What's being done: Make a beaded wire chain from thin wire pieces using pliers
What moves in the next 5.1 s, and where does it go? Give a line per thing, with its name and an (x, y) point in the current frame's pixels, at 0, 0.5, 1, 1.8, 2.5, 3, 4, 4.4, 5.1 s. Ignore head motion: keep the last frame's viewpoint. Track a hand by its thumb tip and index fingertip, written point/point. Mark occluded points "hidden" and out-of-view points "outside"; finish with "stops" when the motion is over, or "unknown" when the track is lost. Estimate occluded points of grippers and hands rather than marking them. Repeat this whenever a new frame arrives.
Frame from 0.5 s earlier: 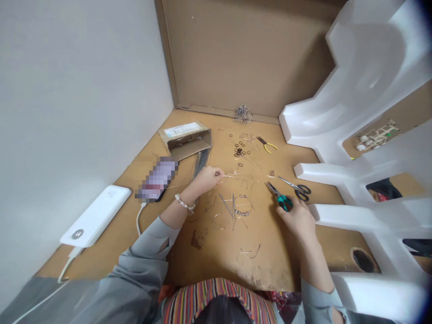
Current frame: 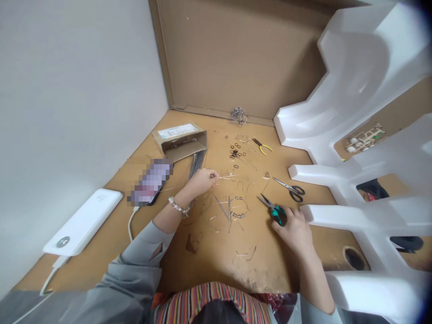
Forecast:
green-handled pliers: (276, 212) (296, 223) stops
small bunch of thin wires: (225, 177) (226, 177) (241, 179) (255, 175) (254, 176) (254, 179) (253, 180) (265, 184) (275, 185)
long thin wire: hidden hidden hidden hidden hidden hidden hidden (201, 125) (181, 162)
left hand: (216, 178)/(217, 182) (216, 178)/(218, 182) (234, 177)/(235, 179) (238, 185)/(241, 187) (240, 183)/(243, 187) (242, 183)/(241, 188) (237, 185)/(234, 191) (204, 144)/(212, 152) (228, 179)/(228, 184)
right hand: (276, 219)/(280, 207) (272, 194)/(274, 198) (261, 177)/(259, 178) (255, 176)/(254, 177) (253, 179)/(254, 180) (252, 180)/(252, 180) (252, 179)/(250, 180) (265, 183)/(263, 187) (275, 184)/(272, 186)

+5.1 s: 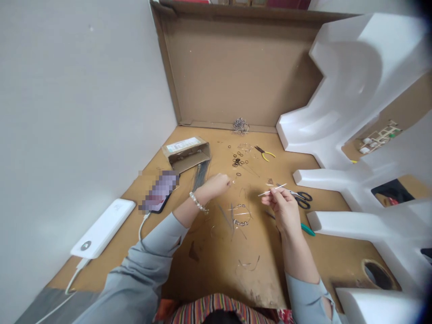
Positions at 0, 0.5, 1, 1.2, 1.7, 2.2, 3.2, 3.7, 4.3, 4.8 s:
small bunch of thin wires: (272, 190) (270, 190) (269, 190) (268, 190) (262, 194) (250, 195) (256, 193) (259, 192) (252, 197) (253, 196)
long thin wire: (184, 171) (175, 189) (175, 189) (175, 189) (175, 189) (175, 189) (175, 189) (175, 189) (175, 189) (184, 179)
curved wire piece: (255, 267) (255, 267) (255, 267) (259, 261) (255, 233) (243, 206) (245, 228) (249, 260) stops
left hand: (228, 186)/(229, 191) (218, 188)/(218, 193) (242, 218)/(240, 224) (254, 273)/(253, 271) (249, 241)/(249, 241) (245, 203)/(243, 204) (244, 219)/(245, 219) (234, 219)/(237, 223) (199, 185)/(200, 189) (200, 184)/(198, 182)
right hand: (272, 188)/(270, 191) (269, 189)/(269, 191) (268, 188)/(268, 191) (267, 189)/(267, 191) (262, 191)/(262, 193) (248, 200)/(245, 198) (254, 195)/(252, 193) (258, 193)/(257, 192) (250, 196)/(250, 196) (251, 195)/(251, 195)

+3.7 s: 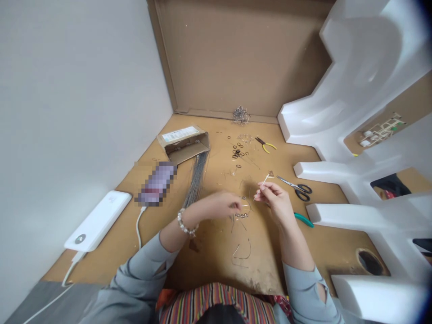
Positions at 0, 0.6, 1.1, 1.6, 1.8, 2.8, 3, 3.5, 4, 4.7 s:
small bunch of thin wires: (262, 185) (254, 190) (254, 189) (255, 189) (250, 192) (252, 191) (256, 189) (275, 179) (280, 179) (260, 184)
long thin wire: (173, 181) (173, 181) (183, 171) (191, 162) (216, 135) (257, 158) hidden hidden hidden hidden
left hand: (236, 212)/(238, 216) (198, 178)/(199, 182) (199, 176)/(197, 174) (188, 168)/(189, 171) (214, 169)/(211, 173) (247, 160)/(249, 162) (253, 161)/(254, 164) (256, 155)/(257, 154) (262, 168)/(259, 170) (241, 181)/(239, 182)
right hand: (261, 187)/(259, 185) (252, 189)/(252, 189) (253, 188)/(252, 188) (253, 188)/(252, 188) (250, 192)/(247, 191) (251, 193)/(248, 194) (255, 190)/(251, 192) (272, 183)/(268, 183) (279, 181)/(275, 180) (258, 187)/(256, 186)

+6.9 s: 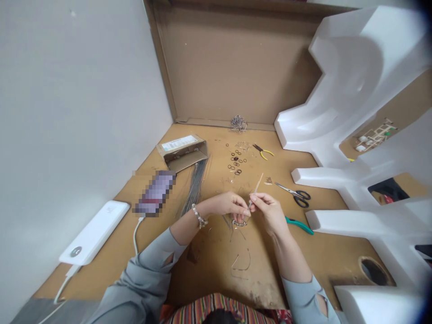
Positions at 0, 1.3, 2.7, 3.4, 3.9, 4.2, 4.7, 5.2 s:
green-handled pliers: (290, 221) (290, 221) (295, 217) (268, 201) (273, 207) (268, 205) (264, 205) (268, 194)
small bunch of thin wires: (255, 191) (251, 199) (246, 185) (246, 204) (247, 206) (239, 191) (238, 183) (234, 186)
left hand: (251, 214)/(246, 218) (255, 205)/(252, 207) (244, 195)/(241, 199) (245, 205)/(245, 207) (249, 210)/(249, 216) (241, 195)/(239, 200) (240, 186)/(239, 188) (233, 190)/(234, 191)
right hand: (251, 197)/(250, 197) (254, 198)/(254, 201) (292, 207)/(280, 206) (271, 200)/(267, 192) (274, 206)/(263, 190) (259, 215)/(257, 196) (257, 215)/(252, 197) (259, 203)/(259, 188)

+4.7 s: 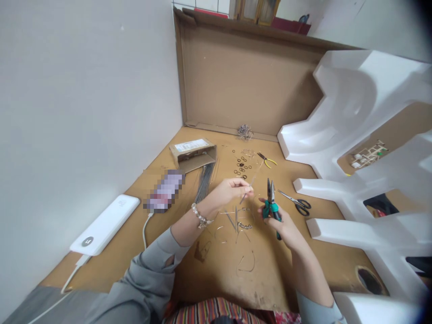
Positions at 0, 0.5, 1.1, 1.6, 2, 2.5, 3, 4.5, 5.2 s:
green-handled pliers: (272, 208) (275, 199) (267, 207) (269, 210) (269, 210) (268, 210) (268, 208) (263, 205) (277, 199)
small bunch of thin wires: (250, 186) (242, 190) (250, 189) (250, 203) (250, 206) (250, 207) (250, 206) (252, 201) (252, 202)
left hand: (253, 189)/(251, 191) (241, 193)/(242, 195) (248, 198)/(245, 200) (252, 207)/(249, 211) (252, 210)/(251, 213) (253, 210)/(252, 214) (253, 209)/(251, 214) (248, 206)/(246, 210) (250, 207)/(247, 211)
right hand: (265, 218)/(260, 201) (266, 207)/(266, 193) (265, 220)/(257, 205) (267, 222)/(258, 211) (267, 222)/(257, 209) (267, 223)/(257, 209) (267, 220)/(259, 211) (258, 209)/(261, 213) (266, 202)/(269, 205)

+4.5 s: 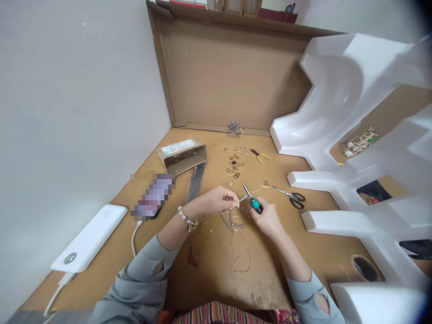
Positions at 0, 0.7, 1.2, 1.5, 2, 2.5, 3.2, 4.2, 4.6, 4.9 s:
green-handled pliers: (254, 202) (268, 196) (270, 198) (274, 198) (279, 198) (287, 198) (292, 198) (277, 197) (273, 197) (272, 198)
small bunch of thin wires: (242, 200) (243, 201) (227, 191) hidden hidden hidden hidden hidden hidden hidden
beaded wire loop: (238, 221) (238, 221) (238, 221) (238, 221) (250, 218) (261, 215) stops
left hand: (238, 205)/(237, 210) (241, 206)/(238, 210) (227, 194)/(226, 198) (230, 213)/(227, 215) (240, 215)/(237, 217) (225, 213)/(224, 217) (252, 202)/(250, 201) (227, 204)/(226, 207) (226, 200)/(225, 203) (226, 195)/(224, 196)
right hand: (250, 207)/(254, 210) (258, 199)/(262, 202) (272, 192)/(267, 191) (275, 193)/(271, 190) (281, 192)/(276, 190) (289, 192)/(285, 189) (294, 192)/(290, 190) unknown

